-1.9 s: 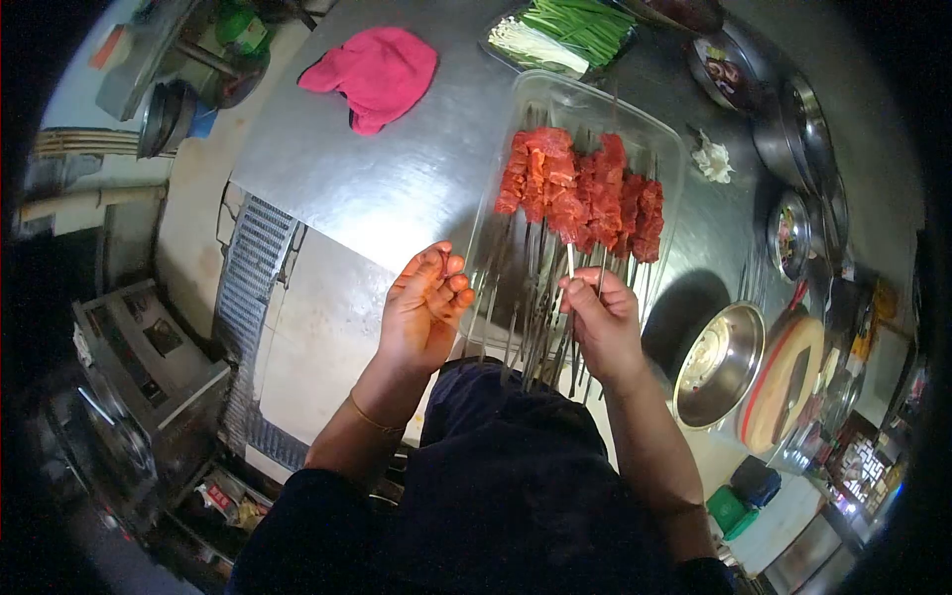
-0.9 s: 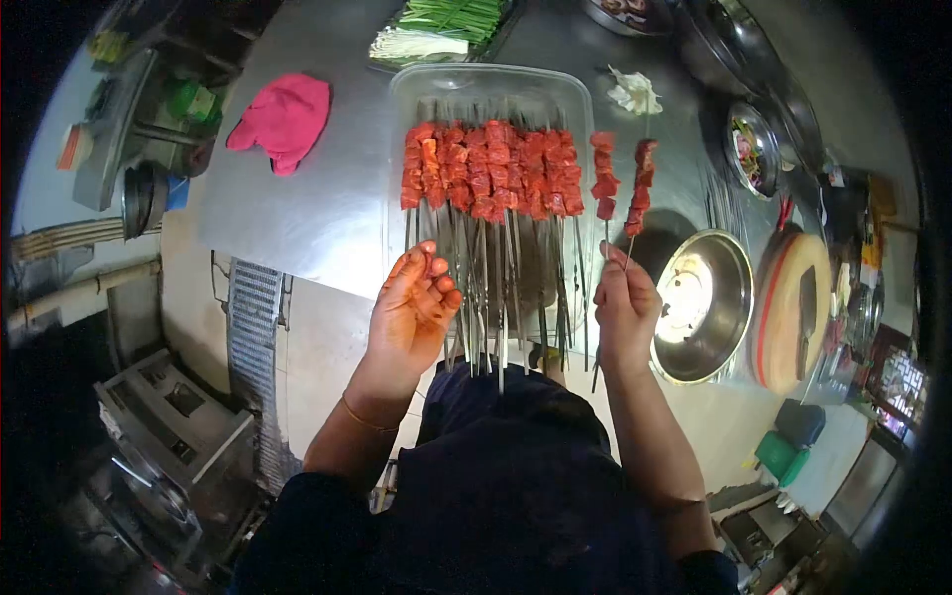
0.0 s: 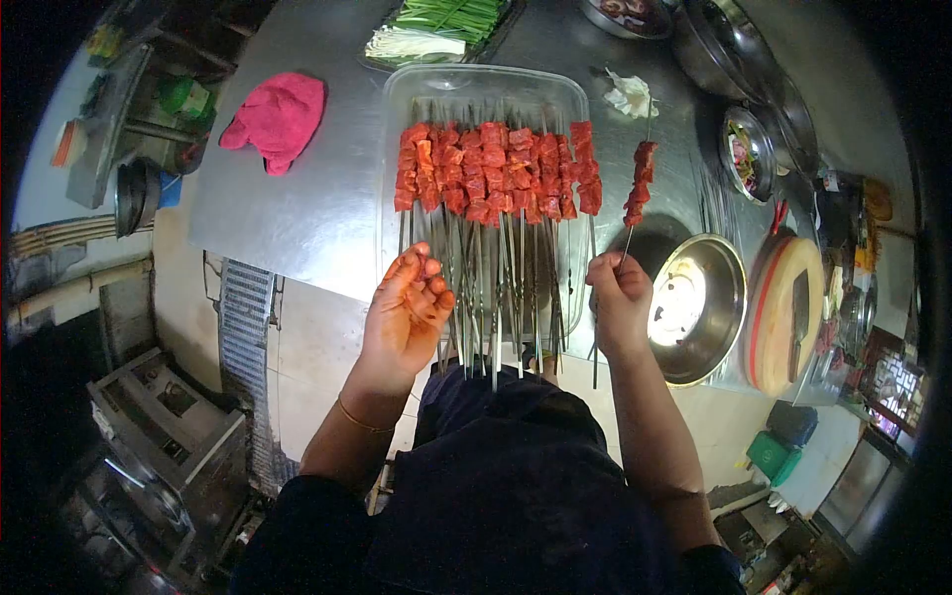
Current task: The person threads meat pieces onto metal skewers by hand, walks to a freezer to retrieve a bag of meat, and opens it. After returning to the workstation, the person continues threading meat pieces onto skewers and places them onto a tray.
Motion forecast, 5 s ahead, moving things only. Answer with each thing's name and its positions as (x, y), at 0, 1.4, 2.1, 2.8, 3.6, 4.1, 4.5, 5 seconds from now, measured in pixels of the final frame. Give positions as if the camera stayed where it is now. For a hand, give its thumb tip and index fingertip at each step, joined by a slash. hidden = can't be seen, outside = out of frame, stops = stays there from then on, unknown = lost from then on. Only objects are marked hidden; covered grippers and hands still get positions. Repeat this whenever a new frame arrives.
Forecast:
metal skewer with red meat: (634, 219) (577, 229) (700, 302) stops
cleaver: (800, 315) (800, 315) (800, 315) (807, 316) (788, 378) (782, 363) (796, 381) (807, 324)
piece of red meat: (421, 268) (432, 266) (653, 339) (804, 349) (780, 347) (781, 347) (784, 350) (748, 355)
left hand: (408, 258)/(419, 250) (416, 264)/(431, 256) (646, 334)/(649, 333) (802, 352)/(803, 350) (778, 347)/(782, 344) (778, 346)/(783, 344) (782, 349)/(786, 346) (768, 384)/(766, 374)
right hand: (595, 259)/(595, 269) (582, 269)/(545, 274) (716, 352)/(724, 332) (799, 370)/(809, 357) (789, 433)/(783, 415) (783, 423)/(779, 407) (792, 437)/(792, 419) (802, 367)/(807, 355)

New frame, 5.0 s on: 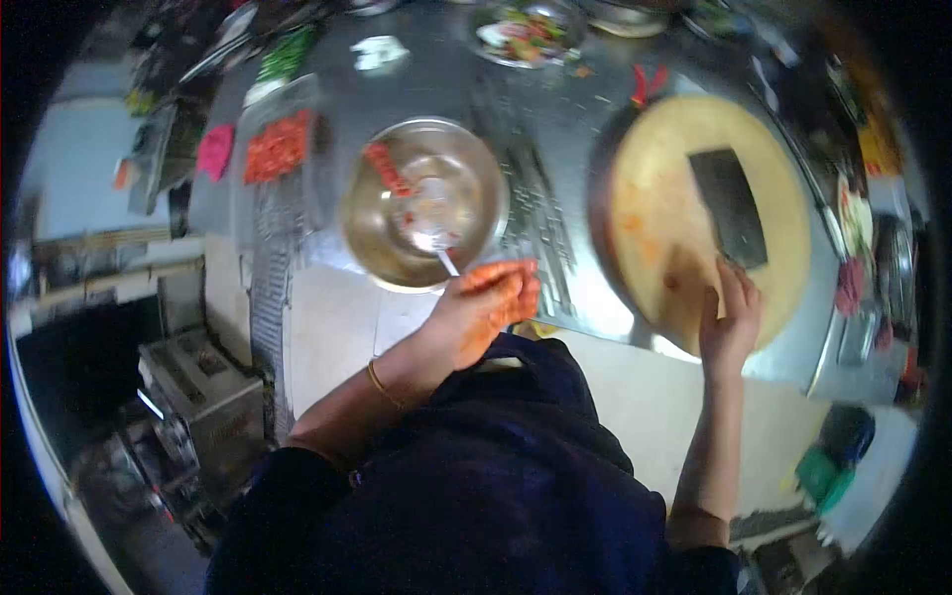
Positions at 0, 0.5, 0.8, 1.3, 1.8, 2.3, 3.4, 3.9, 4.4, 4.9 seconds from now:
metal skewer with red meat: (403, 190) (392, 192) (285, 260) (275, 261) (277, 267) (266, 258) hidden hidden hidden hidden
metal skewer with red meat: hidden hidden hidden hidden hidden hidden hidden (247, 164) (224, 196) (276, 176)
piece of red meat: (458, 234) (279, 230) (234, 191) (232, 188) (232, 198) (238, 213) hidden hidden hidden hidden
left hand: (511, 279)/(526, 268) (268, 234)/(281, 229) (226, 197)/(234, 190) (224, 192)/(233, 186) (223, 198)/(234, 194) (225, 200)/(237, 196) (198, 231)/(207, 220) (198, 220)/(210, 208) (204, 181)/(214, 169) (234, 161)/(257, 151)
right hand: (715, 287)/(721, 262) (392, 236)/(390, 222) (292, 304)/(285, 287) (279, 303)/(274, 287) (280, 307)/(277, 294) (267, 297)/(261, 283) (251, 192)/(257, 189) (254, 188)/(255, 191) (243, 219)/(248, 220) (288, 214)/(280, 194)

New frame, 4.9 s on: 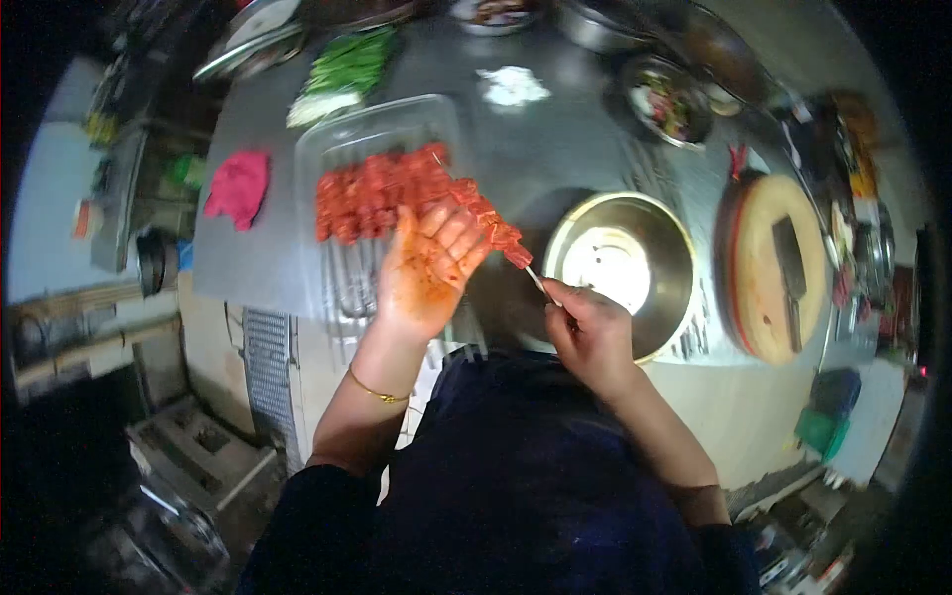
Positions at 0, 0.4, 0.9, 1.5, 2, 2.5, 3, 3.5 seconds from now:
metal skewer with red meat: (518, 254) (774, 366) (786, 390) (661, 340) (510, 349) (492, 344) (456, 310) (420, 243)
small cut piece of red meat: (766, 318) (773, 318) (782, 318) (605, 218) (411, 249) (426, 258) hidden hidden
left hand: (391, 216)/(448, 207) (759, 316)/(761, 297) (786, 315)/(785, 317) (601, 224)/(604, 215) (396, 261)/(404, 251) (405, 255)/(418, 252) (388, 247)/(418, 234) (320, 268)/(365, 235)
right hand: (556, 311)/(548, 285) (759, 405)/(761, 389) (776, 422)/(777, 410) (689, 389)/(674, 377) (557, 402)/(539, 387) (534, 401)/(521, 381) (504, 358)/(487, 343) (447, 299)/(432, 282)

